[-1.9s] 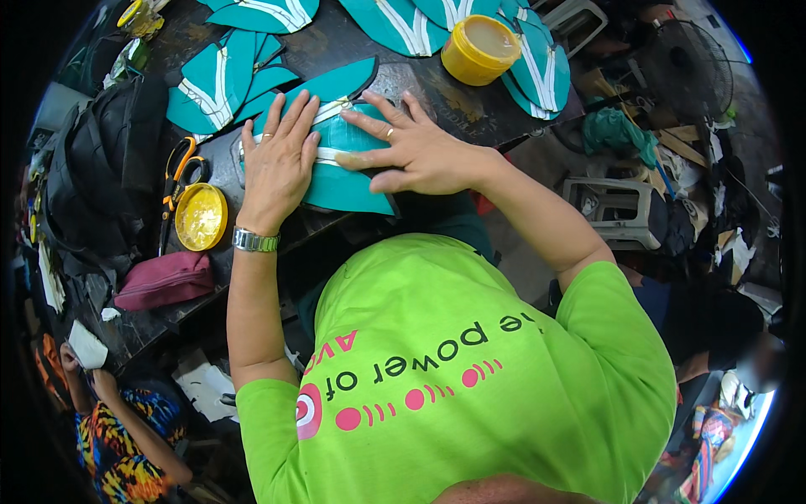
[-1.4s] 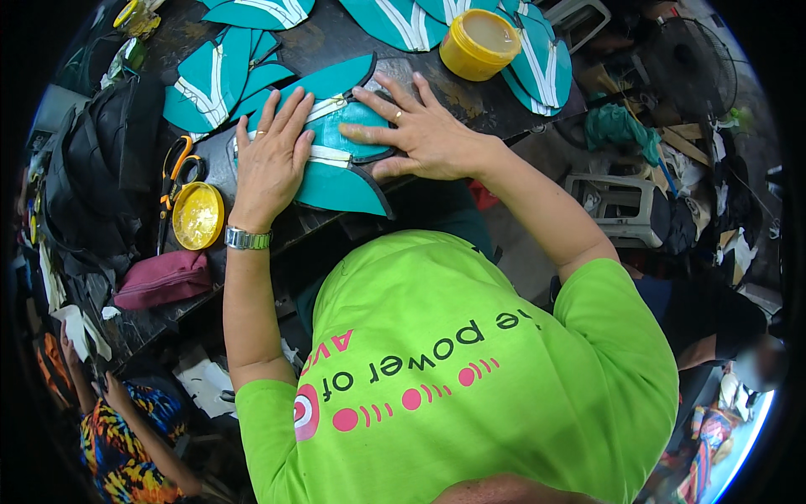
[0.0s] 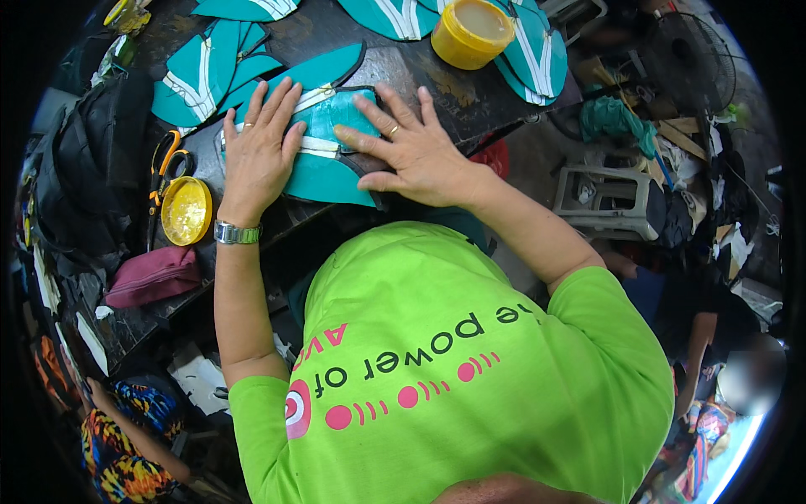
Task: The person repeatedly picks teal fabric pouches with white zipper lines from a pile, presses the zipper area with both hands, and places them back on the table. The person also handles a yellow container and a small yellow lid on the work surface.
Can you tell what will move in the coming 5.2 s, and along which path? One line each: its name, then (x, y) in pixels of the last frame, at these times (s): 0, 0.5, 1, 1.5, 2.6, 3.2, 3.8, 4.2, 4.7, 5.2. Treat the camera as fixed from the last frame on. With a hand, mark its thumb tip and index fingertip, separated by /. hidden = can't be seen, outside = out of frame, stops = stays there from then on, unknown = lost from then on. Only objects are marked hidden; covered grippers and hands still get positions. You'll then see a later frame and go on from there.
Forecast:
teal fabric piece with white zippers: (315, 126) (306, 137) (302, 138) (301, 140) (285, 112) (284, 115) (284, 116) (283, 117) (282, 123) (270, 126)
left hand: (298, 125)/(298, 86) (303, 137)/(298, 100) (302, 135)/(294, 99) (299, 130)/(282, 95) (281, 97)/(266, 75) (281, 96)/(266, 73) (280, 96)/(265, 73) (279, 95)/(265, 73) (274, 105)/(247, 82) (272, 115)/(244, 88)
right hand: (360, 187)/(340, 133) (351, 93)/(353, 52) (327, 126)/(322, 76) (319, 130)/(313, 68) (470, 67)/(489, 71) unknown

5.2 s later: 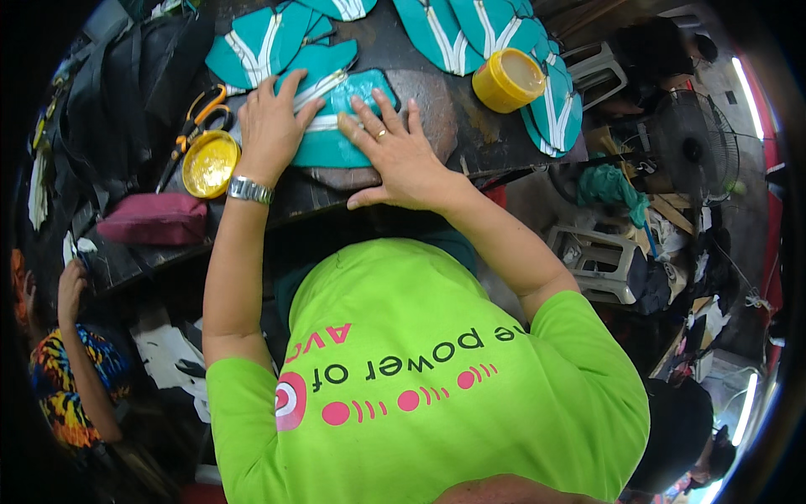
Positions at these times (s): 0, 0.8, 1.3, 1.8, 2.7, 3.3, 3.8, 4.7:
teal fabric piece with white zippers: (327, 107) outside outside outside hidden hidden hidden hidden
teal fabric piece with white zippers: (256, 48) (256, 48) (256, 48) (256, 38) (371, 116) (365, 125) (367, 128) (364, 133)
left hand: (317, 104)/(299, 72) outside outside (294, 64)/(267, 37) (312, 146)/(335, 122) (352, 119)/(362, 86) (354, 124)/(362, 87) (351, 127)/(357, 89)
right hand: (351, 201)/(342, 122) (456, 117)/(465, 81) (432, 121)/(466, 83) (429, 118)/(461, 78) (525, 68)/(526, 64) (384, 143)/(380, 95) (407, 162)/(393, 119) (420, 175)/(407, 136)

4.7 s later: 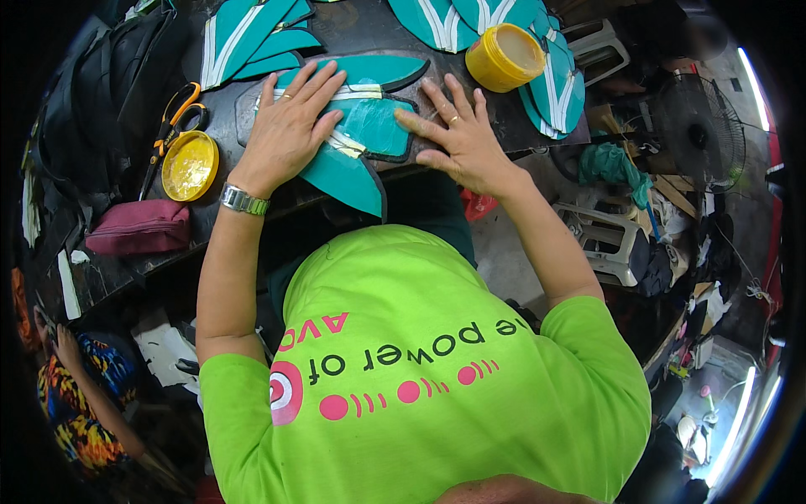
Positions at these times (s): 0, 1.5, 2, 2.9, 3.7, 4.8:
teal fabric piece with white zippers: (346, 122) (340, 131) (346, 131) (325, 94) (328, 99) (300, 114)
left hand: (336, 114)/(340, 73) (336, 123)/(336, 81) (331, 124)/(323, 70) (316, 69)/(296, 34) (315, 67)/(294, 34) (276, 111)/(246, 71)
right hand: (411, 161)/(396, 120) (368, 125)/(376, 63) (502, 61)/(488, 53) (371, 170)/(361, 120) (380, 180)/(367, 129) (367, 172)/(344, 129)

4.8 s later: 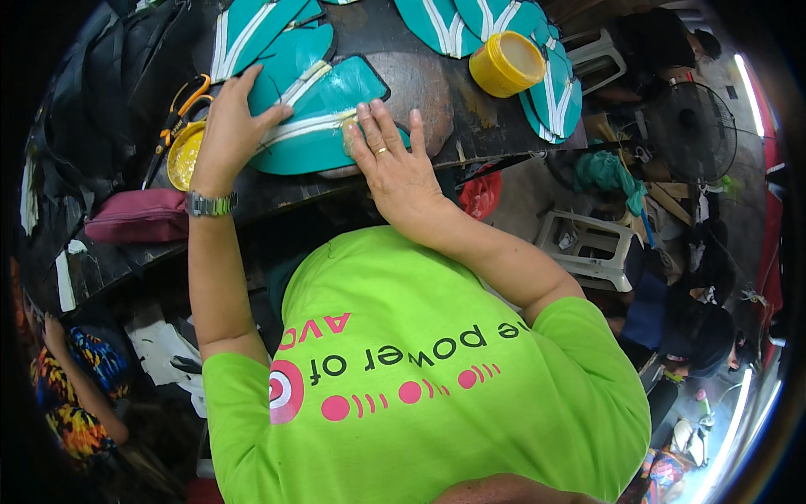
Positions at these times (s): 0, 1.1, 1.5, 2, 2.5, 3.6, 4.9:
teal fabric piece with white zippers: (312, 107) outside outside outside outside hidden hidden
teal fabric piece with white zippers: (246, 31) (246, 31) (255, 23) (258, 8) (356, 108) (352, 130) (357, 90)
left hand: (283, 107)/(256, 67) outside (270, 45)/(244, 27) (227, 21)/(239, 0) (300, 131)/(328, 121) (336, 112)/(346, 77) (342, 72)/(338, 41)
right hand: (371, 171)/(350, 127) (431, 120)/(466, 74) (426, 121)/(457, 76) (509, 82)/(505, 70) (517, 63)/(534, 77) (379, 144)/(370, 94) (383, 186)/(366, 140)

